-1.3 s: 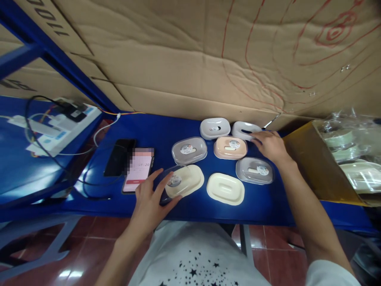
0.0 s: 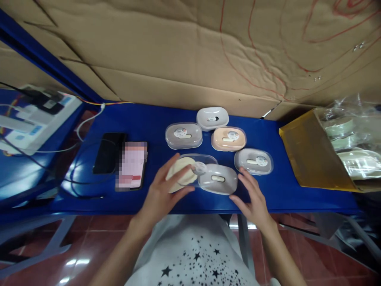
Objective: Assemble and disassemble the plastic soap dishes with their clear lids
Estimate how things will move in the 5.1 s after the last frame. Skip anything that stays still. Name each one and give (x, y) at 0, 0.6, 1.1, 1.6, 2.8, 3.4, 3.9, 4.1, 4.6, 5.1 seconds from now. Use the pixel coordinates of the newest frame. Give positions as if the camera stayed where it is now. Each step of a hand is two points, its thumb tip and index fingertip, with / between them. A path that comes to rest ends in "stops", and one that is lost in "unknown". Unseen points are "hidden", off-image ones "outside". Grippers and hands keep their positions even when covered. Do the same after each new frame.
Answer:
clear lid with sticker: (198, 168) (217, 178) (216, 178) (215, 176) (259, 156) stops
clear lid with sticker: (229, 137) (229, 137) (229, 137) (229, 137) (229, 137) (242, 131) (244, 131) (245, 132) (248, 129) (239, 134)
gray slotted soap tray: (218, 180) (218, 180) (217, 180) (216, 178) (258, 159) stops
gray slotted soap tray: (213, 118) (213, 118) (213, 118) (213, 118) (214, 118) (217, 116) (219, 118) (222, 115) (209, 185) (209, 184)
peach slotted soap tray: (228, 140) (228, 140) (228, 140) (228, 140) (228, 140) (241, 134) (242, 134) (243, 134) (246, 132) (239, 137)
left hand: (191, 184)/(191, 165) (212, 191)/(214, 174) (210, 192)/(213, 176) (199, 186)/(203, 170) (207, 134)/(209, 119) (211, 127)/(209, 118) (211, 134)/(216, 116) (213, 128)/(216, 115) (200, 195)/(201, 180) (172, 185)/(175, 166)
right hand: (231, 194)/(236, 175) (233, 194)/(234, 179) (229, 195)/(227, 181) (227, 192)/(225, 180) (240, 171)/(237, 155) (237, 156)/(239, 141) (230, 158)/(229, 147) (232, 158)/(230, 147) (232, 141)/(225, 129) (217, 166)/(211, 157)

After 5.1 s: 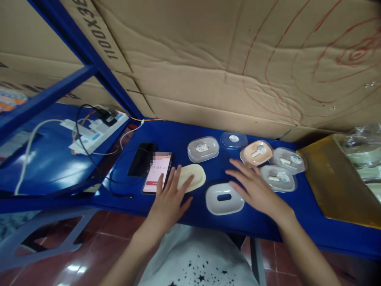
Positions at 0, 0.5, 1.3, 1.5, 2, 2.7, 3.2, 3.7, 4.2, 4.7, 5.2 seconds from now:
clear lid with sticker: (233, 141) (233, 141) (233, 141) (233, 141) (233, 141) (231, 142) (218, 184) (214, 187) (220, 179) (227, 158) (223, 142)
clear lid with sticker: (203, 148) (203, 148) (203, 148) (203, 148) (203, 148) (203, 148) (203, 148) (203, 148) (203, 148) (196, 140) (195, 139)
gray slotted soap tray: (224, 199) (244, 198) (222, 187) (223, 190) (218, 187) (214, 193) (217, 186) (213, 188) (220, 181) (228, 160) (225, 144)
gray slotted soap tray: (203, 150) (203, 150) (203, 150) (203, 150) (203, 150) (203, 150) (203, 150) (203, 150) (203, 150) (196, 143) (195, 141)
cream soap dish base: (190, 177) (208, 185) (222, 188) (223, 190) (218, 187) (213, 193) hidden hidden hidden hidden hidden
left hand: (189, 195)/(194, 177) (201, 199)/(208, 181) (216, 208)/(212, 191) (216, 205)/(214, 193) (206, 198)/(209, 192) (204, 203)/(204, 197) (214, 201)/(209, 175) (210, 204)/(210, 176) (210, 188)/(215, 171) (186, 149)/(193, 144) (191, 148)/(197, 133)
right hand: (232, 182)/(227, 172) (251, 214)/(251, 206) (233, 199)/(235, 194) (234, 203)/(235, 198) (226, 201)/(227, 197) (232, 151)/(226, 136) (221, 198)/(220, 177) (214, 205)/(211, 184) (229, 197)/(220, 185) (232, 176)/(224, 162) (239, 156)/(230, 142)

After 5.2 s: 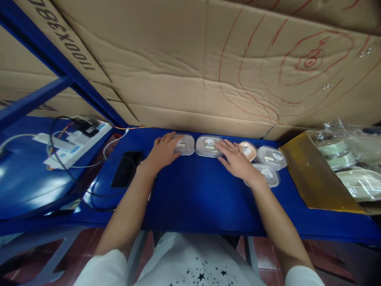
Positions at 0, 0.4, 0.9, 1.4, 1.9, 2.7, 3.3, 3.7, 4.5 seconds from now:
clear lid with sticker: (210, 145) (210, 145) (210, 145) (210, 145) (221, 142) (206, 139) stops
gray slotted soap tray: (210, 147) (209, 148) (209, 148) (209, 148) (209, 148) (211, 148) (209, 147) (202, 141) (202, 141)
gray slotted soap tray: (182, 146) (183, 147) (182, 153) (179, 150) (180, 153) (182, 149) (178, 142) (173, 139) (173, 139)
peach slotted soap tray: (246, 153) (239, 159) (236, 163) (236, 163) (236, 163) (236, 163) (236, 163) (239, 162) (232, 169)
cream soap dish base: hidden hidden hidden hidden hidden (186, 159) (186, 159) (186, 157) (177, 158)
left hand: (178, 153)/(183, 138) (181, 154)/(184, 138) (185, 148)/(188, 138) (185, 159)/(189, 155) (189, 161)/(191, 155) (186, 154)/(190, 149) (180, 153)/(187, 147) (186, 155)/(192, 151) (217, 197)/(215, 188)
right hand: (225, 158)/(216, 145) (248, 165)/(237, 151) (244, 149)/(238, 144) (215, 150)/(211, 138) (219, 147)/(215, 143) (217, 153)/(211, 149) (232, 149)/(218, 144) (240, 172)/(234, 163) (239, 153)/(233, 151)

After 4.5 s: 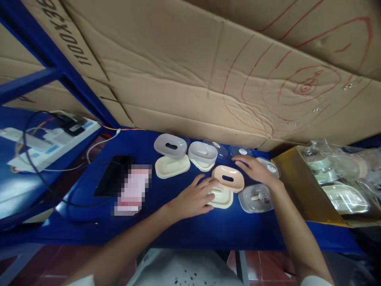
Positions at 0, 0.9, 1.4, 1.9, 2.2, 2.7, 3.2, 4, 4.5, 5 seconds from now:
clear lid with sticker: (257, 198) (257, 198) (257, 198) (257, 198) (257, 198) (269, 195) stops
clear lid with sticker: (268, 167) (258, 157) (257, 155) (257, 155) (257, 155) hidden hidden hidden hidden hidden
gray slotted soap tray: (256, 199) (256, 199) (256, 199) (256, 199) (256, 200) (249, 210) (250, 195) (268, 176) stops
gray slotted soap tray: (267, 169) (267, 169) (249, 172) (262, 156) stops
peach slotted soap tray: (228, 179) (218, 185) (223, 181) stops
cream soap dish base: hidden hidden hidden hidden hidden hidden (244, 216) (244, 213) (259, 199) (257, 203)
cream soap dish base: (220, 195) (203, 187) (208, 189) (204, 188) (204, 186) (202, 186) (201, 187) (190, 192) (190, 194) (195, 196)
left hand: (212, 208)/(211, 199) (202, 199)/(206, 189) (205, 202)/(216, 190) (205, 201)/(205, 195) (205, 199)/(204, 193) (207, 200)/(207, 193) (205, 201)/(205, 194) (223, 222)/(229, 209) (184, 211)/(190, 200) (175, 192)/(180, 181)
right hand: (235, 164)/(230, 161) (259, 163)/(256, 156) (250, 173)/(248, 167) (260, 189)/(255, 182) (259, 211)/(253, 195) (256, 204)/(252, 197) (256, 214)/(252, 202) (242, 227)/(240, 212) (259, 216)/(249, 204) (215, 217)/(198, 210)

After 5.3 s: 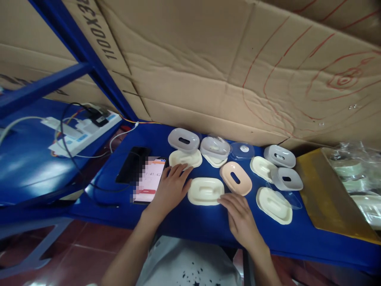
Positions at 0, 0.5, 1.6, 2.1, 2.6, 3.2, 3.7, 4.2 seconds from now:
clear lid with sticker: (217, 144) (217, 144) (217, 144) (217, 144) (217, 144) (226, 143) (210, 200) (206, 202)
gray slotted soap tray: (183, 140) (183, 140) (211, 197) (211, 204) (209, 202) (209, 202) (209, 203) (206, 204)
cream soap dish base: (185, 159) (196, 174) stops
cream soap dish base: (206, 191) (208, 201) (213, 215) (211, 207) (209, 203) (208, 203) hidden hidden
left hand: (189, 178)/(193, 168) (192, 188)/(198, 181) (210, 218)/(214, 207) (205, 222)/(209, 215) (201, 216)/(208, 211) (197, 216)/(200, 207) (199, 216)/(204, 198) (195, 218)/(199, 199)
right hand: (232, 211)/(216, 201) (217, 217)/(210, 210) (221, 218)/(217, 206) (220, 225)/(212, 216) (237, 175)/(232, 165) (228, 153)/(230, 145) (220, 222)/(216, 204) (217, 223)/(208, 209)

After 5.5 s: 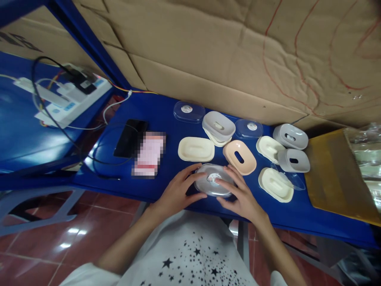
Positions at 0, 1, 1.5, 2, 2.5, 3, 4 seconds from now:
clear lid with sticker: (213, 179) (213, 186) (212, 180) (231, 181) (189, 139) stops
clear lid with sticker: (249, 129) (249, 129) (249, 129) (249, 129) (249, 129) (249, 129) (243, 141)
gray slotted soap tray: (213, 181) (212, 188) (212, 182) (230, 184) (189, 141) stops
peach slotted soap tray: (239, 157) (239, 157) (239, 157) (239, 157) (244, 154) (215, 179) (206, 177)
cream soap dish base: (196, 149) (196, 149) (196, 149) (191, 167) (208, 193) (216, 181) (206, 177)
left hand: (205, 195)/(206, 174) (202, 198)/(208, 181) (199, 188)/(204, 173) (182, 182)/(185, 181) (192, 204)/(199, 205) (201, 188)/(210, 177) (194, 185)/(198, 182)
right hand: (220, 195)/(215, 181) (219, 205)/(219, 189) (220, 198)/(217, 181) (237, 201)/(234, 188) (227, 173)/(227, 155) (229, 199)/(221, 189) (243, 156)/(237, 139)

